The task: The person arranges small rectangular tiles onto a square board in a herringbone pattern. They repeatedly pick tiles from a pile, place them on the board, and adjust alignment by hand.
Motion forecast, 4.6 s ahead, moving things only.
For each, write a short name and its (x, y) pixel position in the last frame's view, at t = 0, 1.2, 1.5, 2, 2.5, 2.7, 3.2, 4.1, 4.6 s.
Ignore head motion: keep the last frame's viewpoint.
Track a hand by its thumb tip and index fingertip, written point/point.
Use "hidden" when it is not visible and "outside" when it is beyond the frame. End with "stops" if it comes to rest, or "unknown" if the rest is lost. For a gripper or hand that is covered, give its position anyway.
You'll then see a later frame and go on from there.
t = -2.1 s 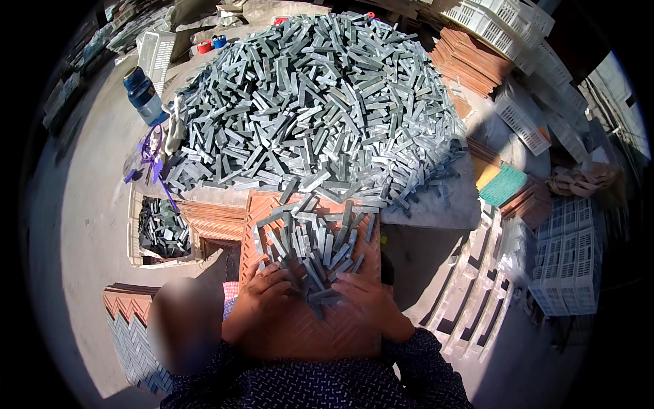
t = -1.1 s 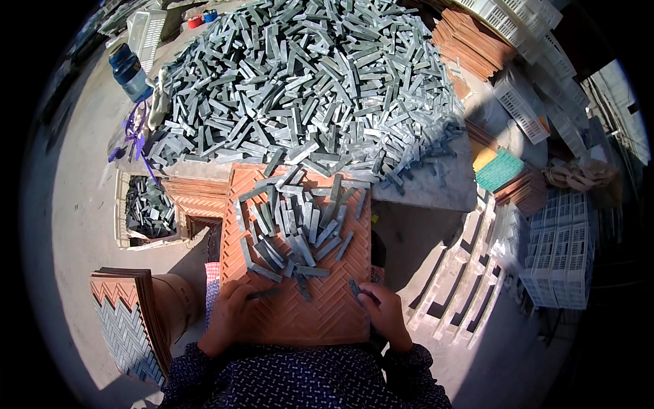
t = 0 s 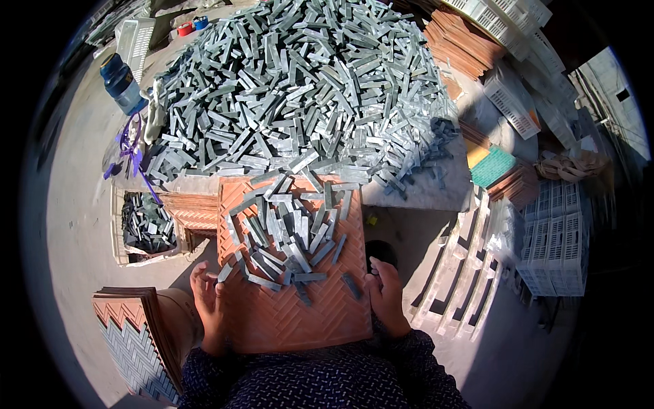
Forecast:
gray rectangular tile: (350, 285) (349, 304) (348, 304) (347, 300) (354, 305) stops
gray rectangular tile: (225, 272) (325, 317) (327, 313) (330, 309) stops
gray rectangular tile: (339, 248) (339, 248) (339, 248) (339, 248) (345, 254) (353, 275) (355, 293) hidden hidden
gray rectangular tile: (309, 277) (309, 277) (309, 277) (309, 277) (316, 278) (319, 278) (331, 295) stops
left hand: (222, 282)/(214, 274) (315, 329)/(313, 319) (320, 326)/(316, 316) (326, 316)/(326, 300) (305, 289)/(311, 273) (303, 287)/(307, 276) (321, 307)/(316, 299) (322, 308)/(322, 293) (300, 311)/(306, 295)
right hand: (367, 278)/(372, 262) (355, 312)/(358, 305) (352, 312)/(356, 302) (358, 305)/(359, 295) (345, 249)/(344, 244) (355, 284)/(355, 277) (355, 305)/(357, 296) (338, 295)/(331, 289) (335, 287)/(335, 284)

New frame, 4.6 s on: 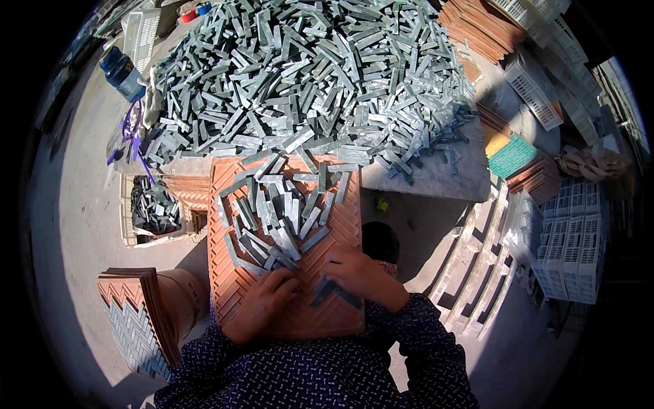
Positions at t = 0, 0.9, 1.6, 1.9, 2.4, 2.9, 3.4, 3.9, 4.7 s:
gray rectangular tile: (315, 239) (315, 239) (310, 244) (324, 248) (346, 274) (342, 274) (343, 278) stops
gray rectangular tile: hidden hidden hidden (298, 277) (311, 276) (313, 278) (320, 277) stops
gray rectangular tile: (310, 223) (310, 223) (310, 223) (310, 223) (310, 223) (310, 223) (310, 223) (310, 223) (339, 247)
left hand: (291, 299)/(297, 283) (309, 296)/(319, 276) (286, 290)/(297, 274) (283, 285)/(293, 270) (298, 290)/(306, 277) (306, 296)/(309, 275) (302, 292)/(307, 275) (304, 294)/(315, 275) (304, 280)/(312, 263)
right hand: (329, 276)/(330, 273) (352, 287)/(348, 279) (328, 245)/(325, 238) (335, 251)/(336, 245) (355, 279)/(354, 267) (349, 274)/(348, 266) (335, 268)/(331, 261) (348, 245)/(345, 235) (358, 239)/(357, 235)

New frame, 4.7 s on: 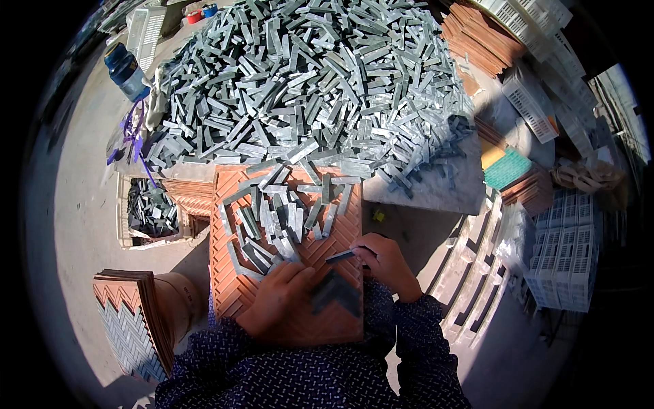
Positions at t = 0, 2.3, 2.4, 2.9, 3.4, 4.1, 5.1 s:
gray rectangular tile: (340, 257) (343, 261) (343, 261) (343, 262) (343, 262) (344, 261) (348, 278)
left hand: (304, 289)/(313, 272) (315, 280)/(315, 271) (315, 279)/(316, 270) (317, 282)/(319, 269) (314, 286)/(316, 271) (313, 287)/(316, 273) (299, 261)/(293, 235)
right hand: (358, 250)/(357, 245) (353, 266)/(353, 259) (352, 266)/(352, 259) (349, 271)/(350, 260) (350, 272)/(350, 259) (351, 269)/(353, 260) (327, 223)/(342, 211)

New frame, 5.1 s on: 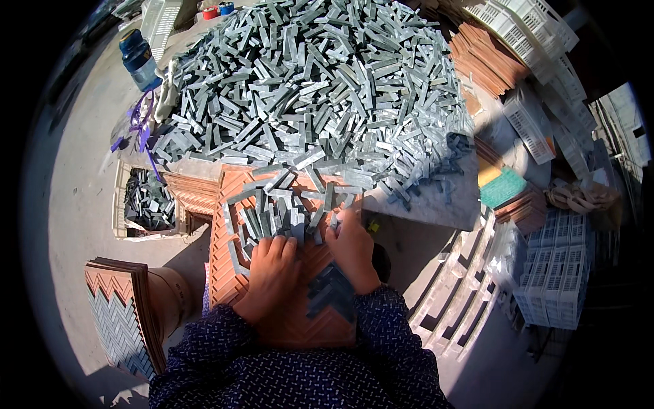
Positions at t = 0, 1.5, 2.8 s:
gray rectangular tile: (334, 221) (341, 260) (343, 276)
left hand: (297, 265)/(293, 239) (306, 276)/(304, 267) (307, 281)/(313, 266)
right hand: (327, 230)/(342, 219) (348, 261)/(348, 254) (330, 235)/(337, 227)

